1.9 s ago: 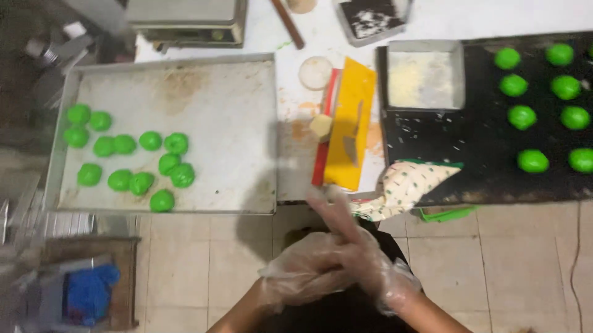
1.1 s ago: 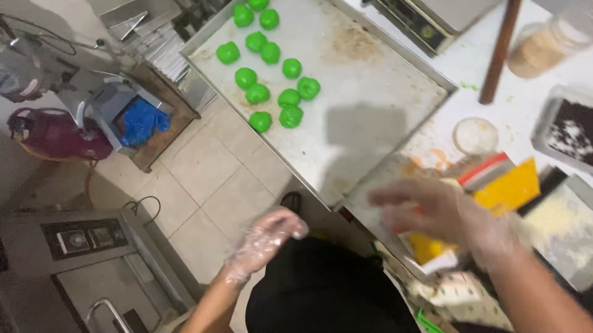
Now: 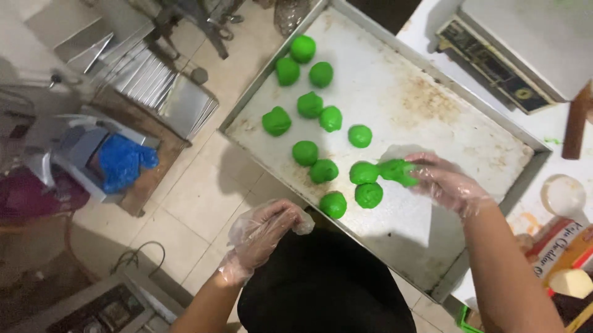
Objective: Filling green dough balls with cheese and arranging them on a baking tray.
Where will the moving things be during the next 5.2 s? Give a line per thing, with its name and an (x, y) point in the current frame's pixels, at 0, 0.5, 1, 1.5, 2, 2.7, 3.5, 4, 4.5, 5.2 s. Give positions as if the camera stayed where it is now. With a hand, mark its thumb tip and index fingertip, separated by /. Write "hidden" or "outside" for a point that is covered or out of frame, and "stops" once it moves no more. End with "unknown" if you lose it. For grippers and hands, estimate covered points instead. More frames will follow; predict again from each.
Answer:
green dough ball: (399, 172) (454, 186) (476, 251) outside outside outside outside outside outside outside
patterned piping bag: outside outside outside outside outside outside outside outside (528, 325) outside
left hand: (297, 208)/(303, 215) (392, 168)/(409, 174) (460, 253)/(468, 233) outside outside outside/(586, 330) outside outside outside/(443, 314) outside/(507, 326)
right hand: (411, 171)/(406, 159) (450, 203)/(449, 184) (457, 274)/(482, 247) outside outside outside outside outside outside/(494, 323) outside

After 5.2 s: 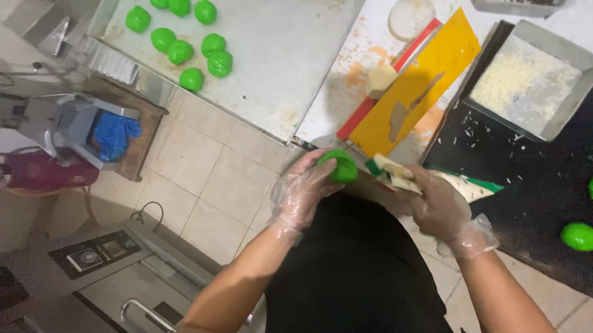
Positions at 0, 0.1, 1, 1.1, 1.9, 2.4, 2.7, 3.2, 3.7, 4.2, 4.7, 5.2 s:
green dough ball: (339, 166) (345, 161) (342, 165) (340, 169) (333, 167) (301, 106) (314, 102) (386, 109) (465, 134) (509, 94) (532, 75) (527, 73)
patterned piping bag: (443, 187) (441, 185) (422, 184) (419, 187) (418, 187) (438, 184) (437, 193) (448, 192) stops
left hand: (334, 160)/(331, 145) (339, 156)/(336, 141) (329, 159)/(338, 150) (328, 161)/(336, 152) (312, 155)/(329, 149) (270, 98)/(297, 94) (284, 77)/(319, 86) (356, 79)/(387, 88) (431, 110)/(455, 115) (483, 74)/(498, 77) (526, 61)/(535, 57) (523, 59)/(534, 54)
right hand: (401, 189)/(396, 171) (399, 191)/(392, 180) (382, 179)/(371, 183) (379, 179)/(370, 180) (359, 183)/(366, 188) (360, 185)/(368, 173) (376, 194)/(386, 174) (525, 104)/(534, 92) (521, 80)/(532, 84) (545, 74)/(551, 69) (573, 66)/(576, 66) outside

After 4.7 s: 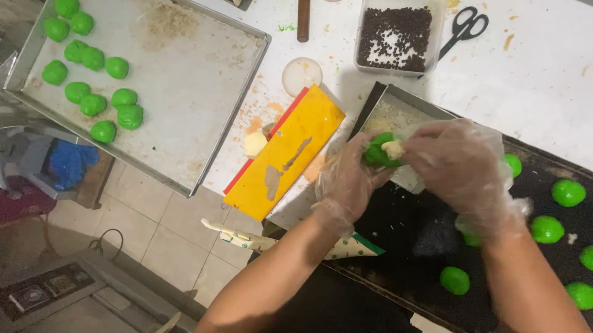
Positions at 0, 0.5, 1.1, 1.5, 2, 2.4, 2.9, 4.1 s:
green dough ball: (381, 151) (376, 149) (373, 145) (370, 146) (367, 145) (373, 149) (360, 139) (371, 155)
pinch of grated cheese: (393, 148) (385, 144) (374, 144) (371, 144) (367, 144) (377, 148) (361, 139) (371, 154)
left hand: (373, 139)/(383, 134) (370, 138)/(382, 132) (349, 132)/(369, 128) (352, 132)/(365, 129) (345, 132)/(360, 127) (363, 138)/(374, 132) (336, 129)/(354, 124) (361, 147)/(368, 137)
right hand: (407, 147)/(409, 147) (420, 134)/(424, 163) (428, 150)/(430, 163) (402, 144)/(419, 159) (407, 148)/(411, 144) (398, 135)/(402, 153) (401, 167)/(412, 163) (403, 159)/(405, 152)

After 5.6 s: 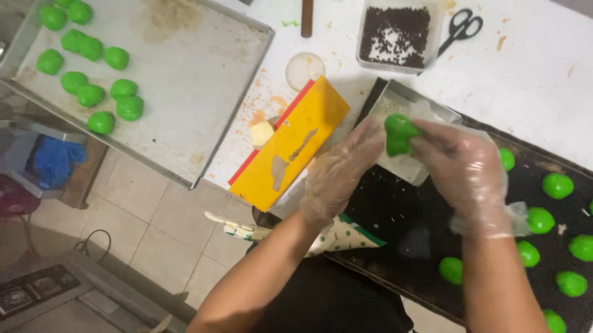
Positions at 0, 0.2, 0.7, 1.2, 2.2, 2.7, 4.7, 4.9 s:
green dough ball: (399, 135) (370, 152) (298, 198) (237, 185) (317, 229) (363, 249) (247, 198) (259, 188)
left hand: (383, 135)/(392, 116) (373, 166)/(381, 147) (296, 202)/(320, 182) (241, 196)/(268, 175) (323, 251)/(343, 227) (364, 260)/(382, 241) (262, 207)/(281, 187) (254, 201)/(277, 184)
right hand: (412, 145)/(414, 123) (392, 158)/(386, 143) (287, 223)/(255, 161) (240, 206)/(230, 166) (338, 248)/(336, 219) (389, 300)/(390, 269) (229, 216)/(230, 181) (223, 232)/(230, 180)

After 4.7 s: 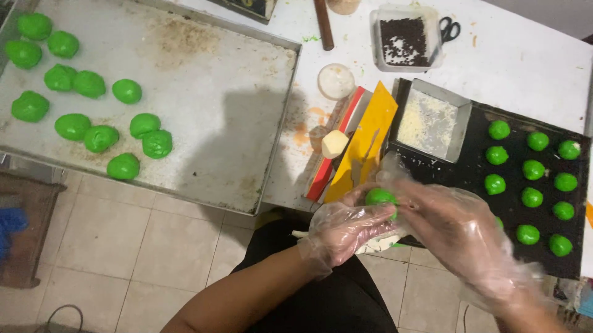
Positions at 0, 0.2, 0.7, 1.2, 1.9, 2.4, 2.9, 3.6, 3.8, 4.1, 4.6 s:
left hand: (387, 209)/(388, 188) (383, 205)/(387, 186) (372, 210)/(380, 184) (370, 206)/(385, 194) (373, 206)/(387, 195) (380, 216)/(395, 199) (370, 203)/(384, 176) (366, 199)/(377, 177) (371, 198)/(384, 182) (377, 209)/(386, 179) (377, 205)/(388, 180)
right hand: (395, 220)/(388, 188) (394, 236)/(399, 185) (406, 231)/(404, 186) (404, 235)/(392, 201) (407, 233)/(401, 215) (396, 229)/(387, 200) (393, 225)/(384, 188) (403, 210)/(401, 191) (397, 226)/(390, 202) (406, 216)/(406, 198) (419, 221)/(408, 188)

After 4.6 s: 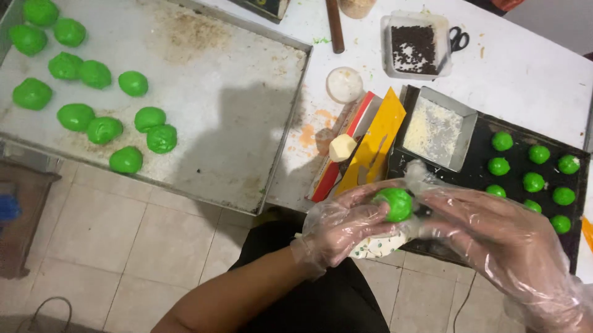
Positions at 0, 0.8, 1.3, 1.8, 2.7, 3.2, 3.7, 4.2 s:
green dough ball: (394, 204) (406, 216) (395, 203) (401, 197) (395, 198) (396, 194) (398, 199) (401, 188)
left hand: (389, 211)/(399, 185) (391, 210)/(406, 205) (388, 200)/(397, 186) (388, 211)/(399, 177) (389, 206)/(399, 179) (392, 200)/(398, 175) (394, 209)/(404, 186) (395, 198)/(397, 170)
right hand: (432, 228)/(422, 194) (439, 248)/(439, 207) (416, 219)/(407, 202) (423, 203)/(427, 196) (416, 235)/(418, 196) (419, 221)/(418, 190) (425, 222)/(428, 181) (431, 210)/(423, 186)

